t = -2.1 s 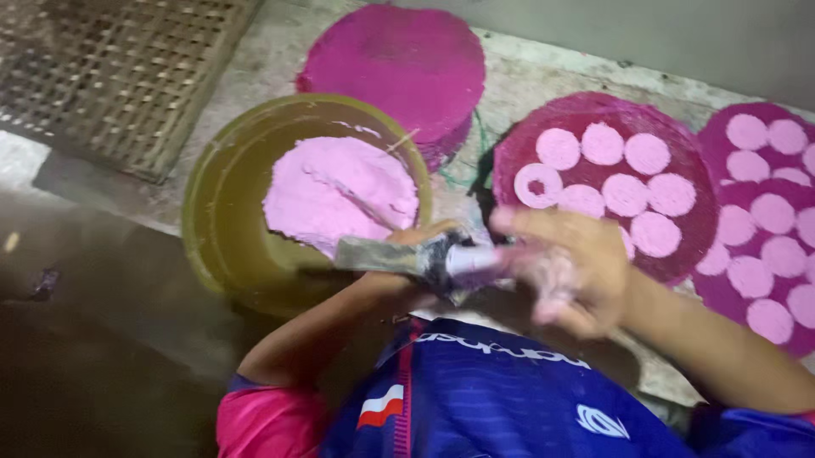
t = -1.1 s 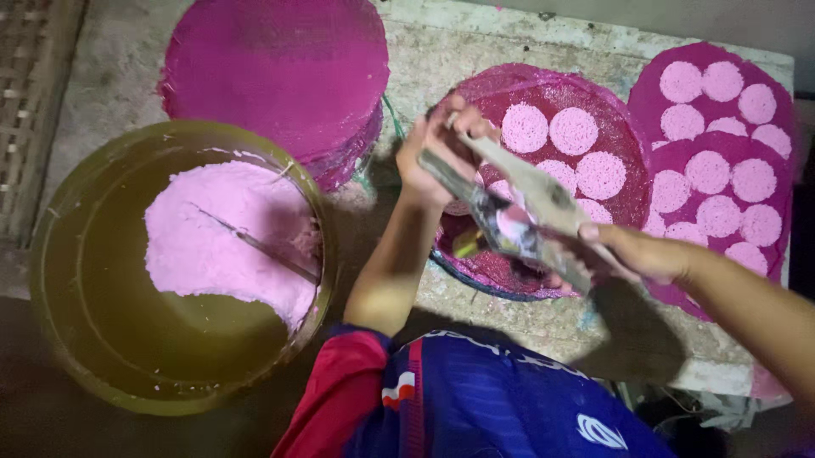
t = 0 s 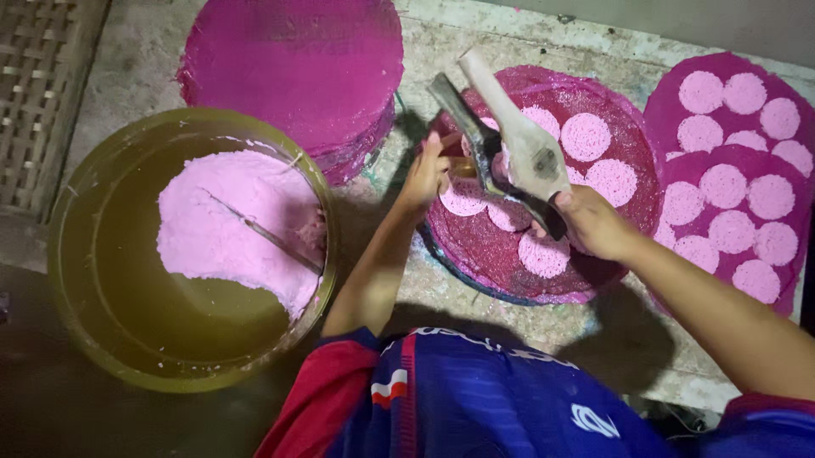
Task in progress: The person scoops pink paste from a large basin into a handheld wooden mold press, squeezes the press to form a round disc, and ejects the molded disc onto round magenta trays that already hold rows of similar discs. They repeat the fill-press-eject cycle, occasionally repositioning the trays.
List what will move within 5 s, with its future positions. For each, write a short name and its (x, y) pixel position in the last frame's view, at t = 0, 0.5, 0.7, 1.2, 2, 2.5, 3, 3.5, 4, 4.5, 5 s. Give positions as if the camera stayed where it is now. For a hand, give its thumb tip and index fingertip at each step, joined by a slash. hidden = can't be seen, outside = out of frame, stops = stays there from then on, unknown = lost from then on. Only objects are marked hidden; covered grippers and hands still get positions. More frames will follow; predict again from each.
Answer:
wooden press with brass nozzle: (520, 163) (577, 189) (602, 215) (635, 235) (330, 82) (307, 124) stops
small white ring mold: (463, 193) (463, 193) (463, 193) (464, 186) (379, 282) (368, 282) hidden hidden hidden (360, 291) (360, 291)
dark red round mesh sheet: (541, 184) (541, 184) (541, 184) (541, 184) (541, 184) (541, 184) (532, 195) (528, 195) (657, 257) (709, 326) (705, 305)
magenta round mesh sheet: hidden hidden hidden hidden hidden hidden hidden hidden (490, 181) (490, 181) (536, 189)
left hand: (435, 126)/(451, 122) (441, 215)/(452, 196) (443, 225)/(458, 195) (467, 217)/(450, 149) (385, 299)/(362, 261) (385, 288)/(382, 259) (467, 158)/(462, 122) (470, 151)/(461, 143) (610, 194)/(607, 188) (732, 255)/(736, 242) (460, 198)/(402, 170)
right hand: (565, 193)/(534, 216) (603, 254)/(543, 224) (631, 284)/(578, 236) (653, 309)/(608, 249) (314, 150)/(343, 114) (531, 153)/(555, 130) (645, 200)/(662, 190) (657, 197)/(668, 196) outside outside (574, 265)/(597, 224)

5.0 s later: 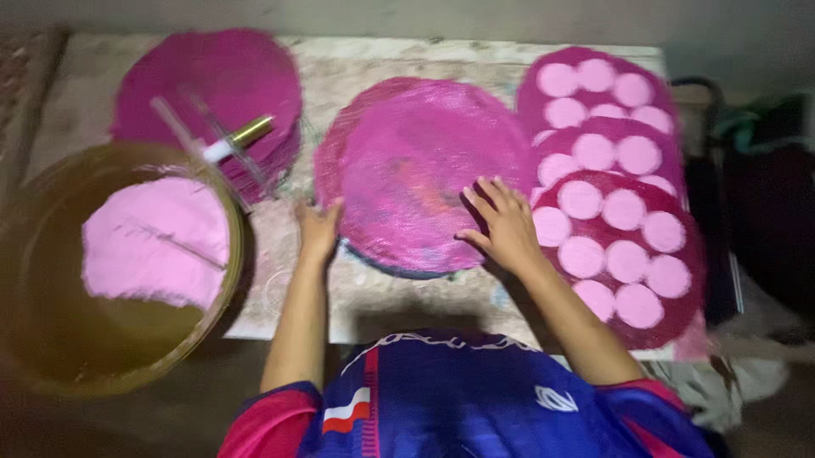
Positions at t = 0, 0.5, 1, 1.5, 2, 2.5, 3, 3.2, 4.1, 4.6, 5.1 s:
wooden press with brass nozzle: (222, 148) (222, 148) (222, 148) (235, 106) (454, 124) (413, 182) (402, 187) (405, 172) (402, 169) (453, 169) (519, 197)
small white ring mold: (283, 292) (283, 292) (283, 292) (304, 282) (367, 201) (367, 201) (367, 201) (367, 201) (367, 201) (367, 201) (378, 202)
magenta round mesh sheet: (430, 176) (430, 170) (413, 167) stops
left hand: (348, 185)/(297, 170) (359, 209)/(315, 181) (289, 279)/(265, 247) (294, 273)/(288, 270) (356, 170)/(354, 155) (290, 126)/(308, 126) (293, 131)/(307, 137) (294, 112)/(309, 121) (288, 103)/(309, 112) (380, 215)/(366, 162) (387, 231)/(372, 172)
right hand: (461, 229)/(471, 189) (412, 222)/(418, 176) (208, 179)/(221, 119) (214, 150)/(234, 99) (459, 165)/(441, 164) (428, 177)/(450, 226) (401, 181)/(434, 219) (406, 176)/(433, 191) (412, 175)/(434, 199) (460, 209)/(449, 205) (520, 236)/(497, 219)

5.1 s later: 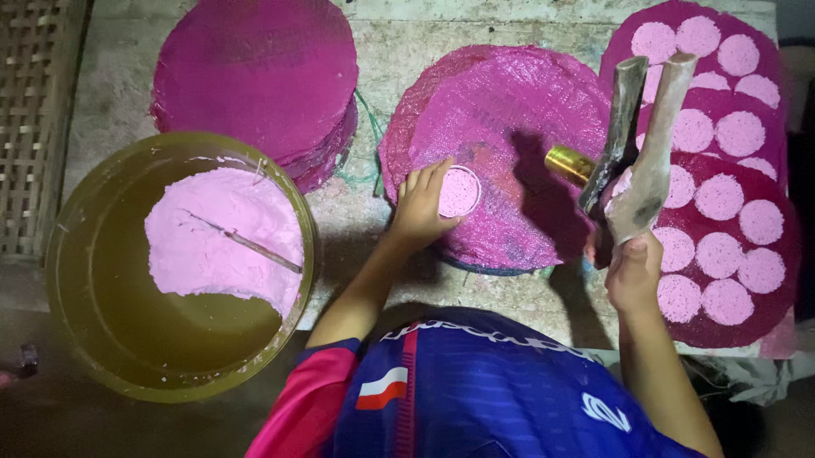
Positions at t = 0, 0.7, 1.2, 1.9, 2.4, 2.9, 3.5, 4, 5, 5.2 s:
wooden press with brass nozzle: (624, 188) (628, 192) (596, 185) (495, 190) (470, 181) (454, 166) (486, 172) (459, 419) (125, 301) (104, 317)
small white ring mold: (456, 191) (449, 158) (451, 184) (448, 187) stops
thin paste spatula: (252, 246) (252, 246) (252, 246) (252, 246) (252, 246) (252, 246) (252, 246) (252, 246) (202, 224) hidden
left hand: (462, 221)/(449, 157) (429, 171)/(391, 140) (446, 219)/(449, 201) (397, 106)/(419, 120) (382, 112)/(392, 137) (370, 96)/(380, 119) (496, 210)/(496, 162) (453, 390)/(471, 355) (170, 310)/(164, 301) (134, 313)/(111, 309)
right hand: (647, 244)/(600, 215) (643, 244)/(595, 223) (616, 241)/(570, 213) (536, 190)/(540, 233) (501, 181)/(516, 203) (490, 176)/(498, 182) (553, 219)/(569, 187) (533, 405)/(539, 348) (219, 232)/(203, 202) (229, 203)/(228, 191)

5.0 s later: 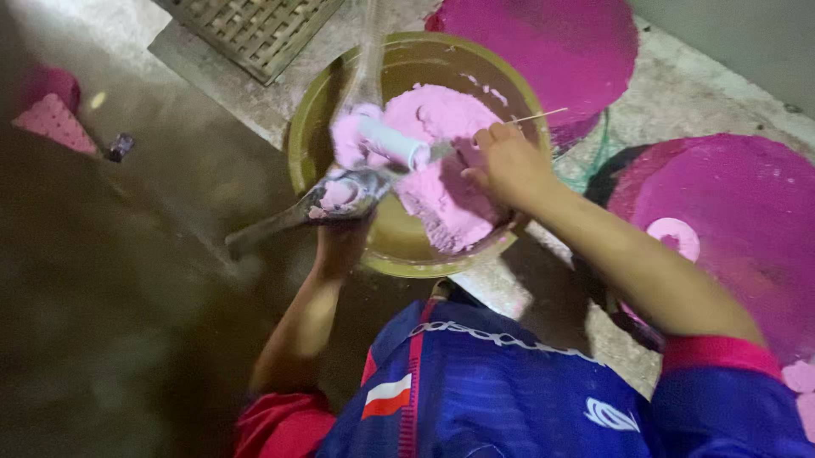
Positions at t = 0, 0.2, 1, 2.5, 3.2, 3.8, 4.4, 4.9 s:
wooden press with brass nozzle: (350, 172) (326, 173) (323, 176) (387, 153) (422, 163) (404, 149) (389, 130) (395, 109)
thin paste spatula: (448, 150) hidden hidden (486, 169) (462, 171) (426, 132) (391, 93) (424, 136)
left hand: (376, 202)/(374, 191) (349, 185)/(335, 171) (347, 180)/(325, 161) (426, 176)/(434, 153) (433, 163)/(435, 130) (411, 159)/(386, 102) (399, 134)/(381, 102) (412, 138)/(379, 88)
right hand: (470, 167)/(477, 135) (479, 147)/(481, 137) (443, 196)/(445, 185) (546, 190)/(535, 172) (527, 187)/(509, 162) (538, 173)/(519, 151) (472, 161)/(447, 123) (478, 175)/(468, 146)

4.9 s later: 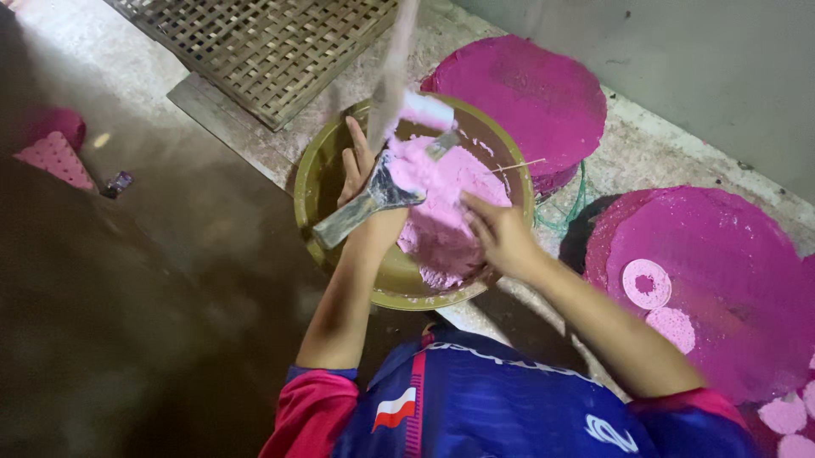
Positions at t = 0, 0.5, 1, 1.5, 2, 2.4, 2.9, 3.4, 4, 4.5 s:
wooden press with brass nozzle: (395, 159) (361, 129) (548, 295) (708, 336) (748, 344) (716, 294) (733, 300) (737, 314) outside outside
small white ring mold: (646, 284) (646, 284) (646, 284) (646, 284) (646, 284) (646, 284) (646, 284) (646, 284) (646, 284) (655, 303)
thin paste spatula: (421, 183) (443, 213) (461, 239) stops
left hand: (410, 184)/(381, 140) (382, 179)/(383, 166) (548, 300)/(552, 281) (676, 367)/(694, 336) (695, 221)/(733, 232) (667, 193)/(677, 205) (683, 188)/(716, 203) (620, 299)/(645, 281) (610, 314)/(642, 295) (630, 333)/(662, 273)
right hand: (469, 218)/(460, 193) (474, 190)/(473, 149) (677, 339)/(675, 287) (803, 410)/(784, 315) (787, 390)/(722, 407) (745, 338)/(712, 372) (774, 339)/(725, 370) (786, 368)/(711, 368) outside/(756, 385) outside/(757, 392)

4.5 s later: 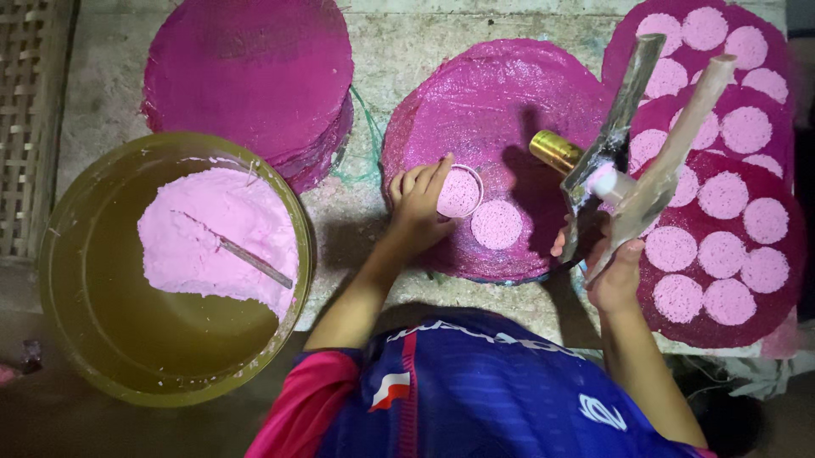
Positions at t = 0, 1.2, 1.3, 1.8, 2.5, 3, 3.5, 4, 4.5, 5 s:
wooden press with brass nozzle: (616, 188) (648, 189) (650, 192) (589, 188) (451, 170) (466, 152) (476, 148) (455, 151) (596, 175) (538, 227)
small white ring mold: (457, 191) (447, 182) (449, 182) (460, 191) (460, 191) (460, 191) (460, 191) (460, 191) (458, 188) (436, 144)
left hand: (462, 225)/(449, 156) (441, 222)/(438, 194) (449, 217)/(448, 201) (469, 194)/(462, 150) (343, 117)/(366, 124) (364, 94)/(377, 104) (377, 94)/(389, 103) (350, 93)/(377, 95) (469, 220)/(439, 151) (497, 247)/(514, 198)
right hand: (644, 249)/(574, 215) (668, 255)/(598, 215) (671, 260)/(600, 219) (621, 239)/(569, 238) (487, 180)/(512, 218) (495, 171)/(515, 175) (504, 165)/(529, 185) (498, 172)/(500, 167) (624, 227)/(579, 213) (565, 286)/(575, 266)

